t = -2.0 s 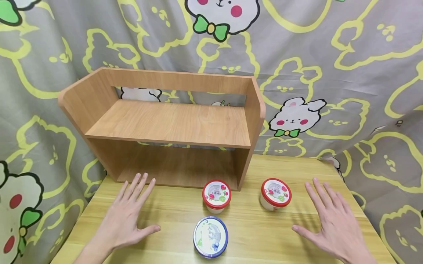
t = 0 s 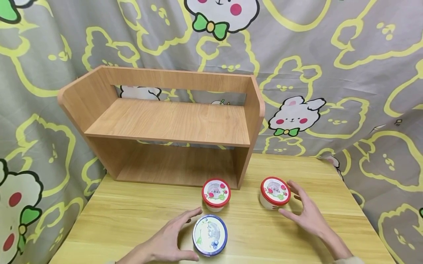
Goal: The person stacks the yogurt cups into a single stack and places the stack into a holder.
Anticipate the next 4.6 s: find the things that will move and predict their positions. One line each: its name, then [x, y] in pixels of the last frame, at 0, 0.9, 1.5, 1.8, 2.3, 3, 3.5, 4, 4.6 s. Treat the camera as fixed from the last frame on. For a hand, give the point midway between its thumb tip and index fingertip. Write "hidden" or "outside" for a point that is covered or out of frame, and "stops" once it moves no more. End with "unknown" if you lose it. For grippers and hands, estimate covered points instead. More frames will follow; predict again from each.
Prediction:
strawberry yogurt cup with red lid: [274, 194] [275, 193] [275, 193] [274, 193] [274, 193] [272, 196] [268, 198] [262, 201] [252, 207]
right hand: [286, 197] [282, 195] [281, 194] [280, 194] [280, 194] [278, 198] [274, 200] [268, 204] [259, 209]

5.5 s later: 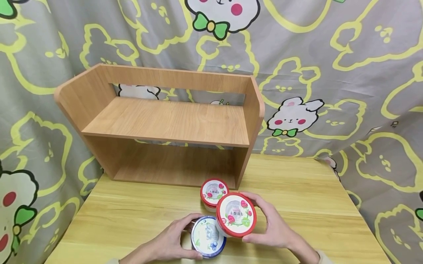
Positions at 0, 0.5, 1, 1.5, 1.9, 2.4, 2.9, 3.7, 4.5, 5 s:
yogurt cup with blue lid: [208, 237] [204, 239] [200, 242] [201, 249] [205, 252] [207, 254] stops
strawberry yogurt cup with red lid: [236, 215] [228, 220] [223, 226] [217, 229] [215, 229] stops
right hand: [241, 216] [233, 222] [228, 227] [223, 230] [220, 231] [219, 231] [222, 228] [237, 213] [233, 199] [227, 196]

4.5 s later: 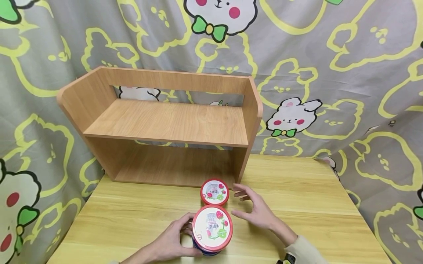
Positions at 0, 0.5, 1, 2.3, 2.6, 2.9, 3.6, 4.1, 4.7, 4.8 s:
strawberry yogurt cup with red lid: [215, 192] [215, 192] [215, 192] [216, 193] [220, 194] [225, 196] [236, 198] [241, 198] [248, 196] [250, 196]
right hand: [233, 199] [227, 196] [222, 195] [219, 195] [223, 197] [228, 197] [239, 199] [245, 200] [254, 197] [255, 197]

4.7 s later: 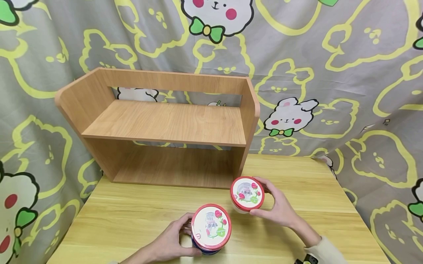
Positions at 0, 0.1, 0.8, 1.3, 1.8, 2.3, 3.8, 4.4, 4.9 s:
strawberry yogurt cup with red lid: [247, 195] [248, 194] [252, 192] [252, 191] [251, 192] [249, 194] [228, 212] [222, 214] [218, 214]
right hand: [252, 196] [253, 196] [258, 194] [259, 193] [258, 194] [257, 196] [235, 210] [230, 212] [226, 211]

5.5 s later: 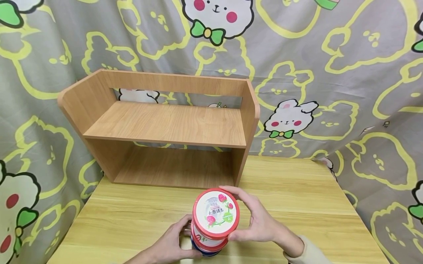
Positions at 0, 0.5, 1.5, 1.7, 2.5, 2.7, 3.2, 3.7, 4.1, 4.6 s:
strawberry yogurt cup with red lid: [208, 244] [208, 244] [208, 244] [208, 244] [208, 244] [208, 244] [208, 244] [208, 244] [208, 244] [214, 235]
right hand: [223, 210] [223, 210] [232, 202] [237, 197] [253, 177] [253, 174] [250, 166] [245, 164] stops

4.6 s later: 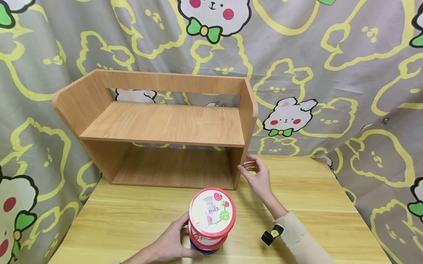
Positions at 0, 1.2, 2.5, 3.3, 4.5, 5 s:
yogurt cup with blue lid: [206, 251] [195, 229] [183, 188] [181, 166] [173, 133] [172, 128]
strawberry yogurt cup with red lid: [207, 243] [194, 219] [178, 175] [176, 149] [168, 108] [167, 102]
strawberry yogurt cup with red lid: [212, 213] [194, 188] [172, 138] [170, 102] [160, 61] [161, 58]
left hand: [203, 232] [189, 214] [173, 178] [171, 155] [164, 117] [163, 113]

